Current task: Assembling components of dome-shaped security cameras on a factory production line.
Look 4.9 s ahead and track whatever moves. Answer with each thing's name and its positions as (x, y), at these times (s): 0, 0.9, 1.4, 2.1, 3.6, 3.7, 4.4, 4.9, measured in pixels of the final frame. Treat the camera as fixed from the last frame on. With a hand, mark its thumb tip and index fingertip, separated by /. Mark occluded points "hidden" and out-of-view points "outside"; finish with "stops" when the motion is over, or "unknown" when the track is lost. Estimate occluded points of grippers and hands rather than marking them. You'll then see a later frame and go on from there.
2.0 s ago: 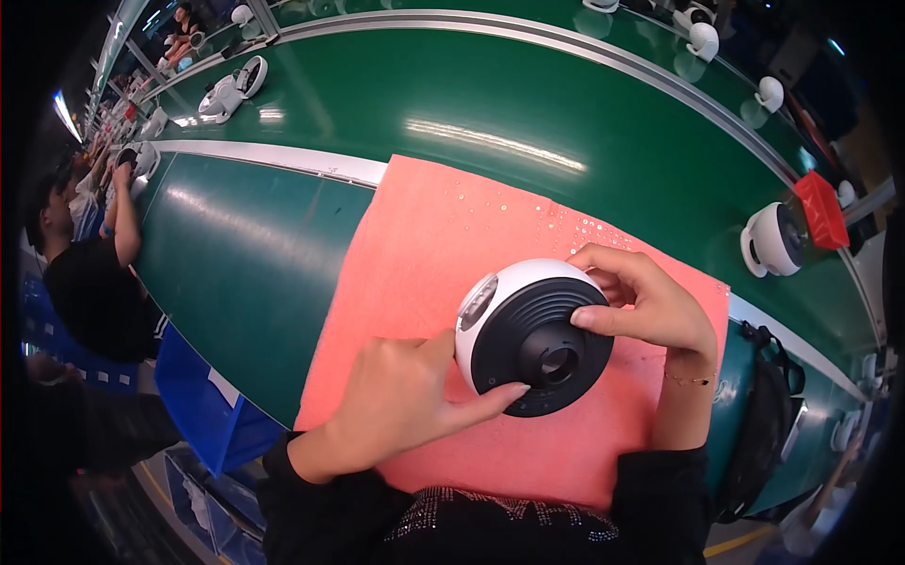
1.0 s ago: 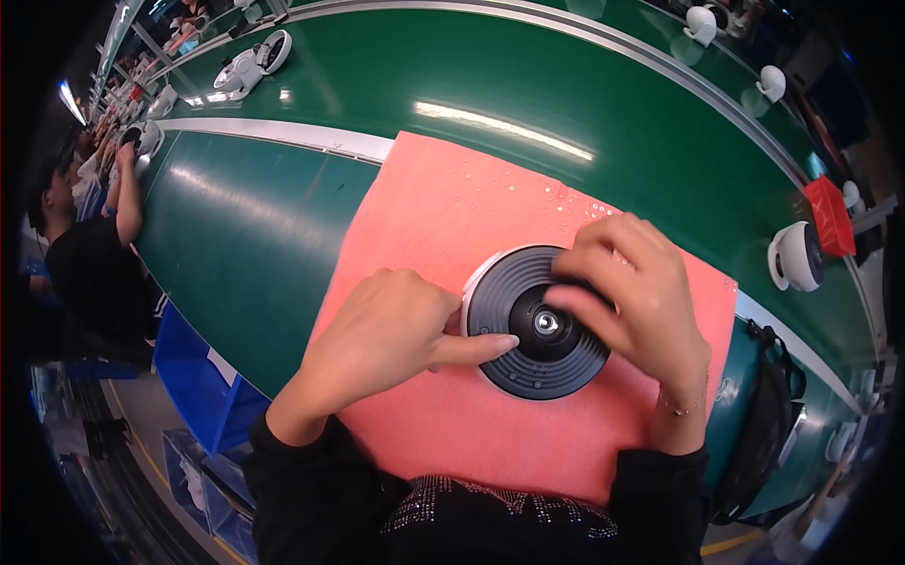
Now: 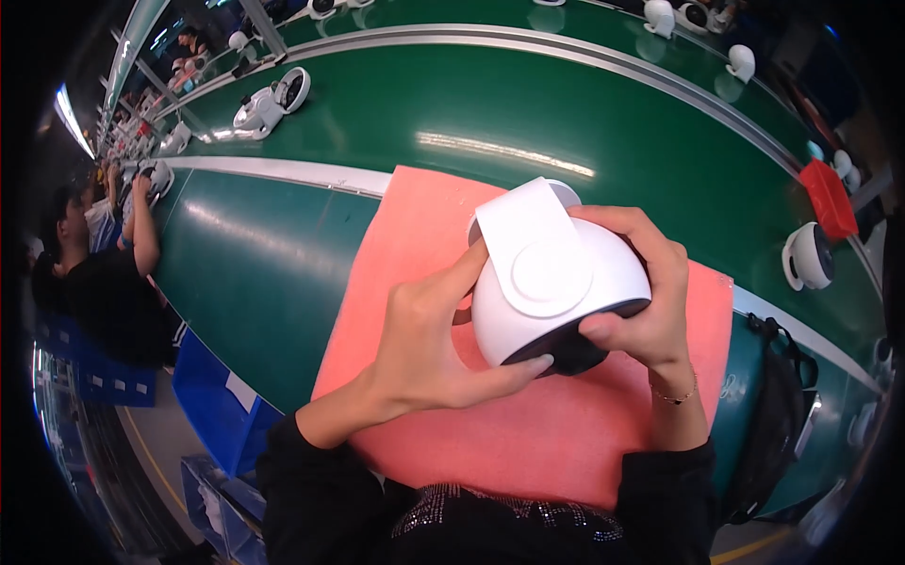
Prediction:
white dome camera with black face: (559, 280) (814, 196) (734, 186) (759, 203) stops
left hand: (531, 361)/(514, 227) (496, 111)/(541, 102) (584, 230)/(588, 235) (586, 251)/(588, 244) (588, 250)/(590, 243) (593, 250)/(596, 243) (585, 248)/(584, 240) (576, 225)/(578, 219)
right hand: (555, 330)/(575, 223) (595, 212)/(677, 132) (675, 176)/(662, 185) (579, 216)/(571, 216) (580, 210)/(567, 214) (587, 209)/(573, 215) (575, 204)/(560, 212) (567, 196)/(551, 195)

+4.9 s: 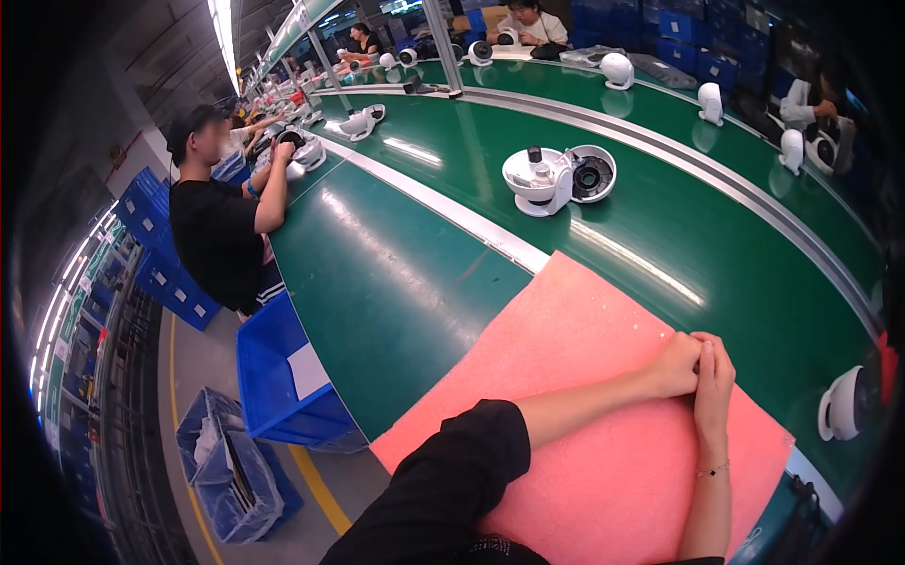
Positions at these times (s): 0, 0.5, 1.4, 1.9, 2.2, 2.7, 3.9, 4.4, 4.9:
white dome camera with black face: (554, 179) (556, 179) (689, 241) (655, 429) (662, 458) (651, 449) (661, 453) (661, 458) (736, 457)
left hand: (705, 368)/(707, 363) (534, 188)/(518, 197) (609, 174)/(610, 189) (660, 387)/(662, 393) (668, 372)/(658, 378) (568, 505)/(602, 453) (593, 459)/(541, 443) (588, 454)/(542, 432) (620, 482)/(646, 363)
right hand: (711, 344)/(697, 337) (697, 347)/(688, 338) (733, 368)/(732, 329) (696, 456)/(716, 410) (670, 488)/(681, 433) (666, 464)/(670, 424) (627, 474)/(655, 427) (643, 438)/(663, 390) (648, 464)/(704, 373)

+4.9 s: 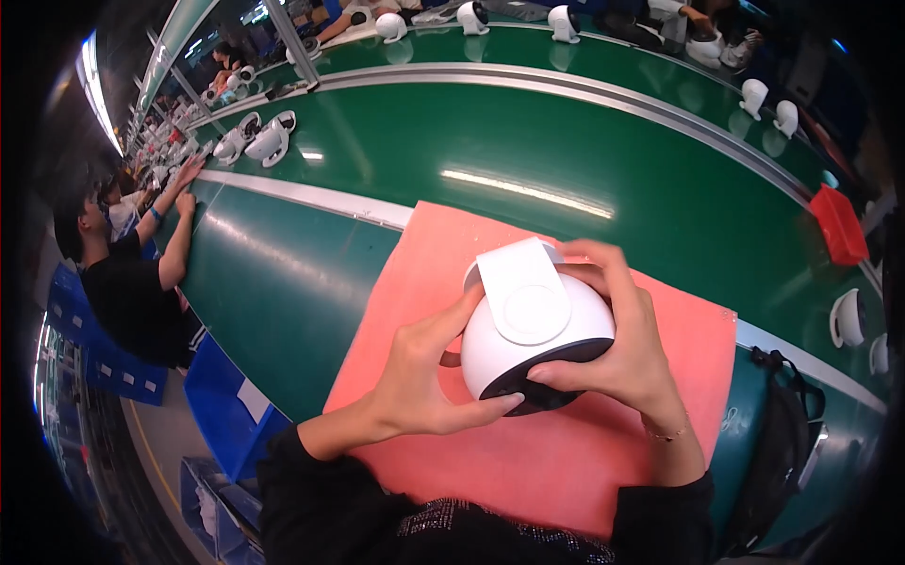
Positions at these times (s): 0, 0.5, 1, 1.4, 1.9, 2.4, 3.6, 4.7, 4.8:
white dome camera with black face: (537, 328) (734, 229) (798, 231) (735, 219) (842, 280) stops
left hand: (512, 397)/(492, 271) (476, 299)/(494, 190) (550, 175)/(572, 179) (568, 246)/(574, 244) (576, 271)/(579, 270) (576, 283)/(572, 277) (566, 277)/(563, 270) stops
right hand: (525, 370)/(558, 262) (545, 352)/(604, 192) (653, 200)/(633, 185) (714, 215)/(689, 218) (615, 259)/(631, 227) (558, 298)/(558, 250) (549, 289)/(543, 239) stops

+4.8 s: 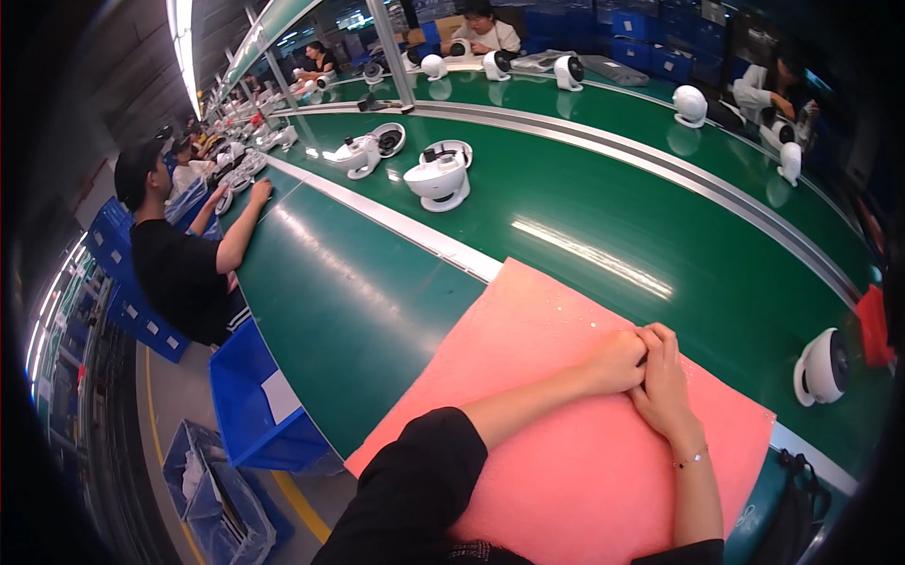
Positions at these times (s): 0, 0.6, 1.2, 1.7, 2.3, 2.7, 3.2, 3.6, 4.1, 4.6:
white dome camera with black face: (440, 175) (440, 175) (461, 181) (541, 231) (606, 461) (537, 503) (515, 456) (490, 448) (456, 429) (470, 434)
left hand: (646, 364)/(640, 359) (530, 220)/(486, 219) (438, 185)/(431, 193) (429, 191)/(465, 205) (589, 344)/(593, 354) (603, 406)/(597, 411) (484, 487)/(491, 436) (474, 468)/(441, 450) (454, 492)/(468, 440) (452, 483)/(490, 434)
right hand: (632, 376)/(639, 333) (609, 371)/(616, 337) (613, 370)/(617, 344) (653, 350)/(695, 295) (670, 487)/(684, 428) (590, 506)/(591, 445) (561, 471)/(586, 447) (562, 418)/(600, 447) (563, 432)/(586, 442) (543, 445)/(576, 449)

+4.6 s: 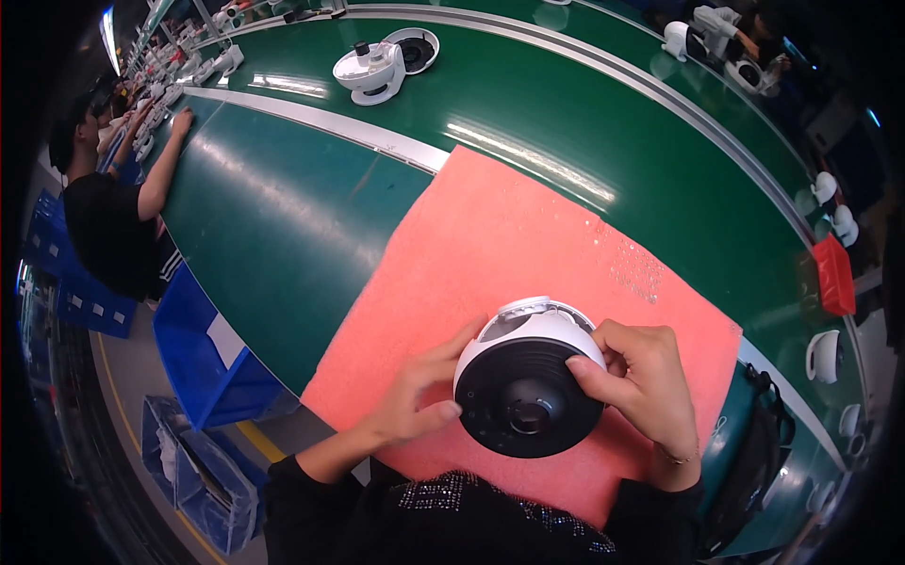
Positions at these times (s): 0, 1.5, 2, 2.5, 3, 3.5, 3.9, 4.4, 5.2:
white dome camera with black face: (530, 379) (523, 355) (515, 347) (529, 352) (647, 278) (647, 171) (695, 201) (705, 214) (771, 268)
white dome camera with black face: (382, 66) (382, 66) (382, 66) (382, 66) (382, 66) (382, 66) (382, 66) (549, 118) (704, 219)
left hand: (474, 418)/(495, 356) (495, 377)/(446, 359) (491, 371)/(446, 355) (505, 366)/(516, 321) (536, 347)/(537, 210) (541, 141)/(563, 130) (588, 134)/(591, 136) (518, 129)/(513, 124) (576, 105)/(598, 129)
right hand: (568, 367)/(592, 366) (534, 422)/(502, 377) (531, 409)/(495, 352) (563, 357)/(571, 301) (602, 358)/(651, 210) (636, 235)/(673, 155) (714, 208)/(689, 200) (721, 220)/(711, 222) (703, 310)/(716, 304)

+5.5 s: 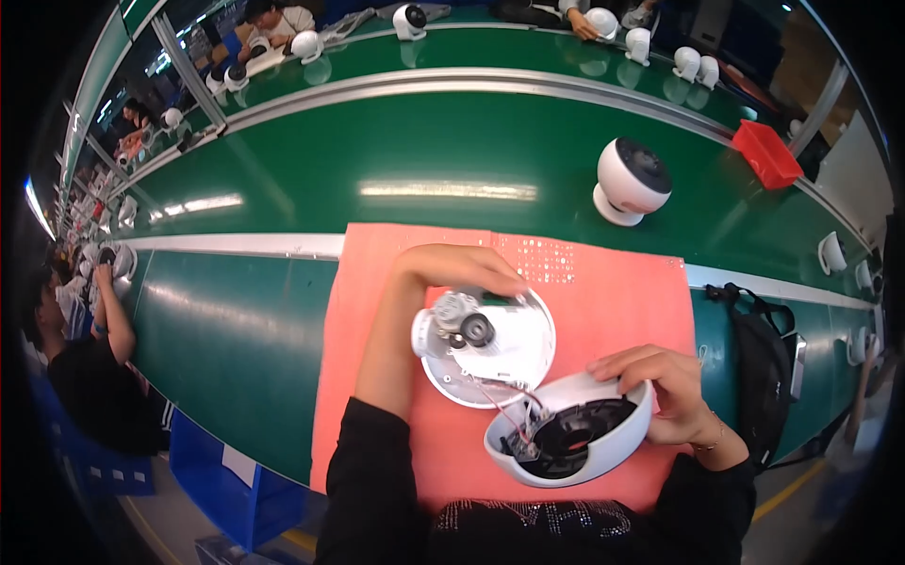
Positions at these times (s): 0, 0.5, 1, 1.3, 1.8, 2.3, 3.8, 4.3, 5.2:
white dome camera with black face: (516, 370) (539, 388) (538, 380) (532, 384) (525, 379) (527, 371) (415, 213) (445, 156) (586, 178)
left hand: (528, 293)/(533, 307) (502, 292)/(505, 293) (472, 448)/(450, 409) (498, 455)/(478, 410) (498, 426)/(448, 413) (490, 413)/(444, 414) (363, 289)/(384, 220) (381, 204)/(419, 169) (528, 320)/(519, 281)
right hand: (608, 410)/(619, 387) (599, 402)/(586, 335) (591, 365)/(566, 327) (577, 378)/(553, 341) (557, 363)/(567, 347) (537, 333)/(566, 320) (471, 329)/(502, 162) (464, 244)/(533, 133) (570, 229)/(557, 231)

